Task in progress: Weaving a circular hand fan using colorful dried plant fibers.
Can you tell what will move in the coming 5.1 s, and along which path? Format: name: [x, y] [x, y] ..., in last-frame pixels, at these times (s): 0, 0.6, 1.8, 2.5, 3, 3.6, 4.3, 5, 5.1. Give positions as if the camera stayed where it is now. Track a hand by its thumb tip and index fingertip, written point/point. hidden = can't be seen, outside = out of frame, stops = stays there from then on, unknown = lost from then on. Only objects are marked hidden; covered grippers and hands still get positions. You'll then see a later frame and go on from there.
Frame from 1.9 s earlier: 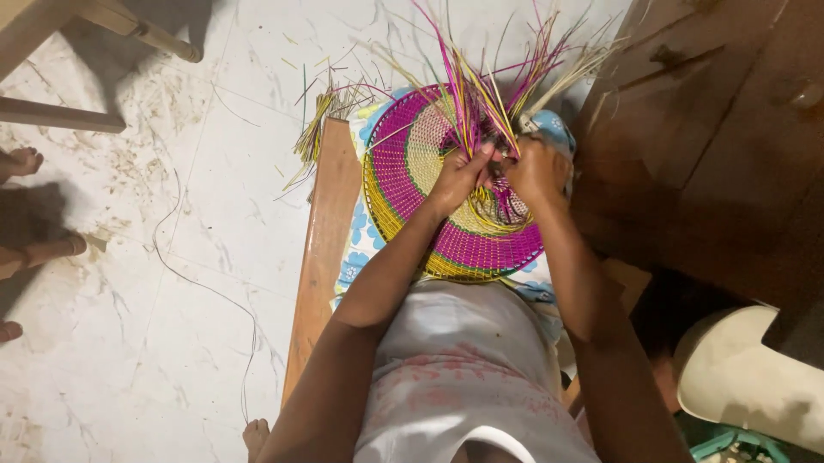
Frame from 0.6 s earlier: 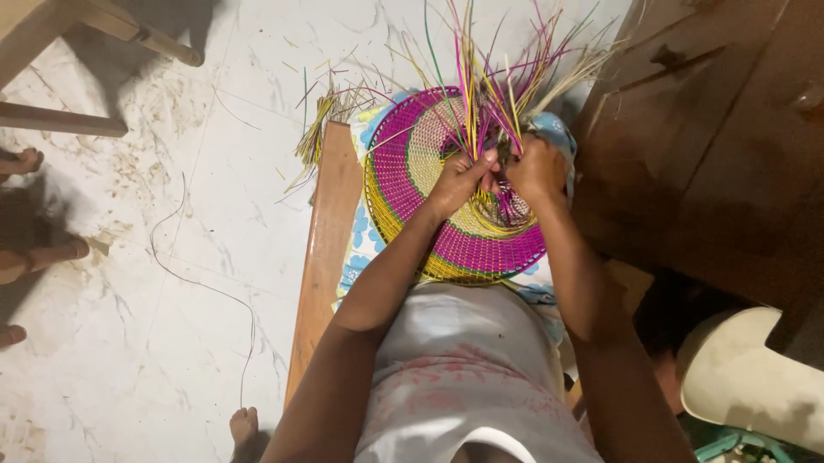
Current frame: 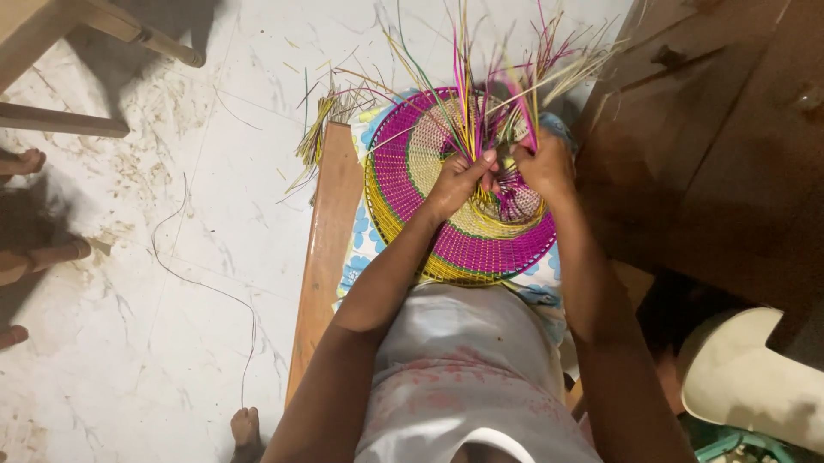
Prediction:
left hand: [495, 149]/[493, 187] [514, 180]/[514, 156] [512, 169]/[508, 143] [484, 149]/[489, 157] [494, 158]/[487, 155] [481, 155]/[487, 144] [443, 135]/[461, 168] [437, 136]/[455, 155] [436, 139]/[453, 158]
right hand: [513, 150]/[518, 150] [492, 158]/[501, 153] [503, 146]/[508, 149] [504, 157]/[510, 149] [523, 130]/[532, 125] [514, 139]/[515, 138] [578, 111]/[584, 112] [517, 181]/[573, 153] [410, 202]/[461, 131]

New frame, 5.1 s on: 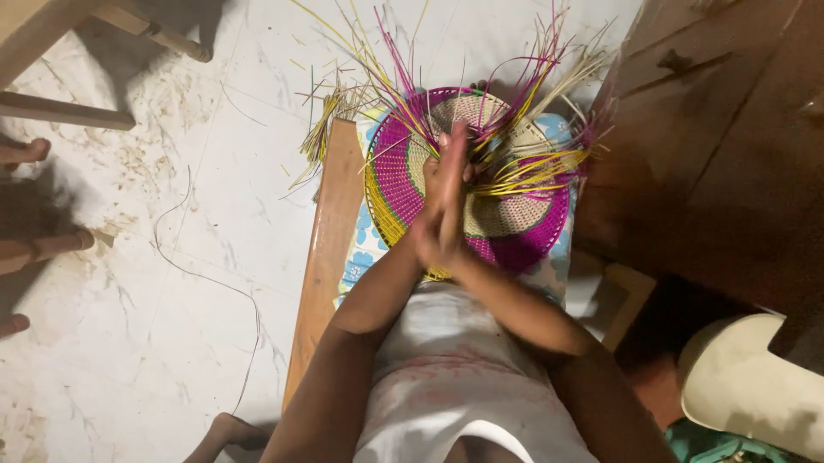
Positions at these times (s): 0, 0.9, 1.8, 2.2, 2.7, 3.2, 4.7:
round woven fan with loose colorful fibers: [467, 184] [478, 192] [534, 151] [526, 178] [523, 171] [528, 182] [512, 175]
left hand: [440, 141]/[456, 160] [411, 15]/[431, 18] [507, 166]/[507, 160] [513, 179]/[513, 174] [493, 173]/[491, 167] [311, 66]/[312, 66] [470, 89]/[502, 118]
right hand: [412, 203]/[465, 133] [487, 170]/[505, 152] [524, 159]/[508, 161] [528, 158]/[514, 157] [593, 210]/[579, 205] [635, 208]/[620, 200] [555, 99]/[546, 99]

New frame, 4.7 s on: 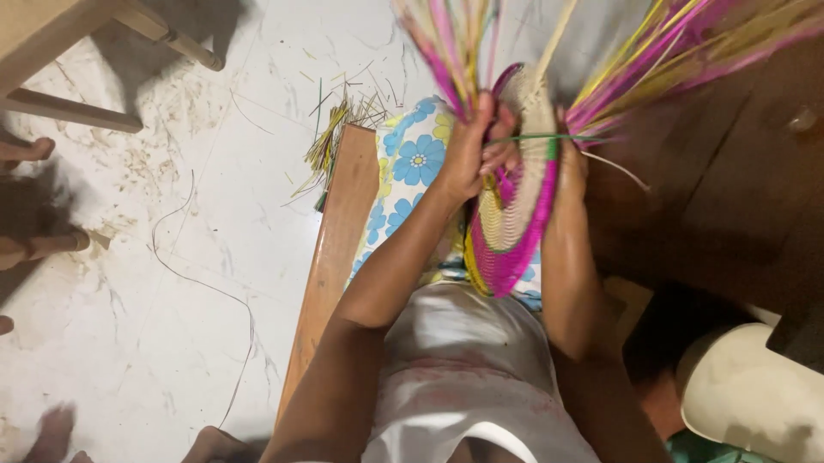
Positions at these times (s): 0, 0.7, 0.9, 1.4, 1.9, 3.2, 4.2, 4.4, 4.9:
round woven fan with loose colorful fibers: [518, 183] [502, 188] [502, 188] [502, 181] [510, 172] [462, 195] [428, 193] [444, 191] [441, 194]
left hand: [485, 97]/[513, 126] [243, 108]/[170, 151] [275, 144]/[219, 119] [492, 154]/[489, 136] [507, 148]/[496, 129] [455, 172]/[451, 159] [417, 174]/[422, 176] [433, 177]/[434, 172] [440, 183]/[439, 163]
right hand: [558, 114]/[548, 114] [614, 216]/[659, 218] [642, 236]/[655, 230] [503, 153]/[486, 150] [552, 123]/[535, 131] [462, 169]/[479, 103] [800, 137]/[785, 81] [627, 139]/[680, 61] [531, 144]/[521, 136]

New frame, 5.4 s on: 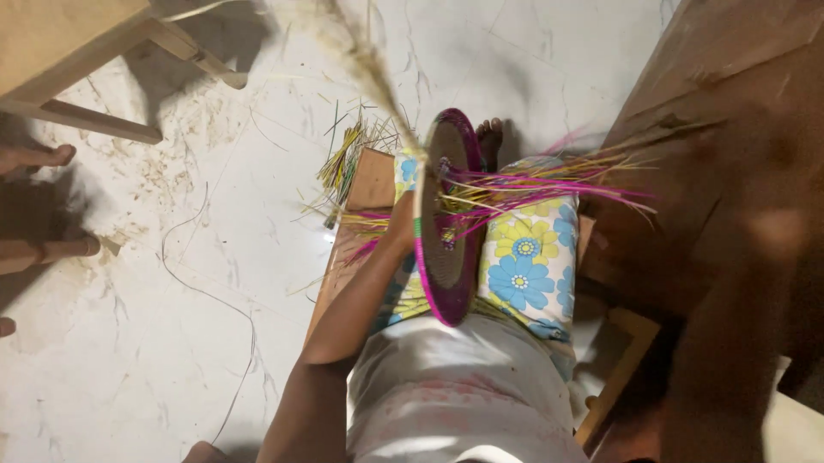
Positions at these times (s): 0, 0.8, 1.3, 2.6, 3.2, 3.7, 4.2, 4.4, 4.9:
round woven fan with loose colorful fibers: [449, 216] [466, 216] [506, 218] [509, 225] [504, 223] [490, 224] [515, 222] stops
left hand: [447, 209]/[446, 200] [422, 194]/[420, 181] [284, 206]/[261, 194] [238, 116]/[224, 118] [514, 216]/[506, 198] [378, 127]/[390, 139] [331, 174]/[341, 164] [429, 283]/[445, 255] [496, 253]/[490, 243]
right hand: [754, 184]/[772, 135] [531, 163]/[505, 179] [568, 161]/[536, 178] [576, 181]/[547, 196] [559, 164]/[535, 168] [608, 180]/[595, 178] [690, 227]/[622, 225] [656, 290]/[591, 246] [561, 246]/[517, 220]

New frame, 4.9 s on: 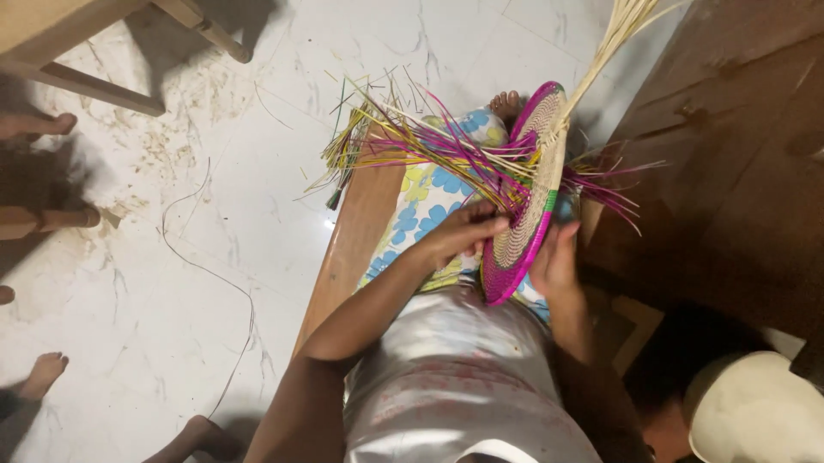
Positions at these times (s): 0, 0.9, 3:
left hand: [508, 225]/[500, 218] [513, 130]/[519, 128] [268, 137]/[268, 137]
right hand: [575, 220]/[529, 194] [578, 136]/[545, 136] [676, 275]/[656, 259]

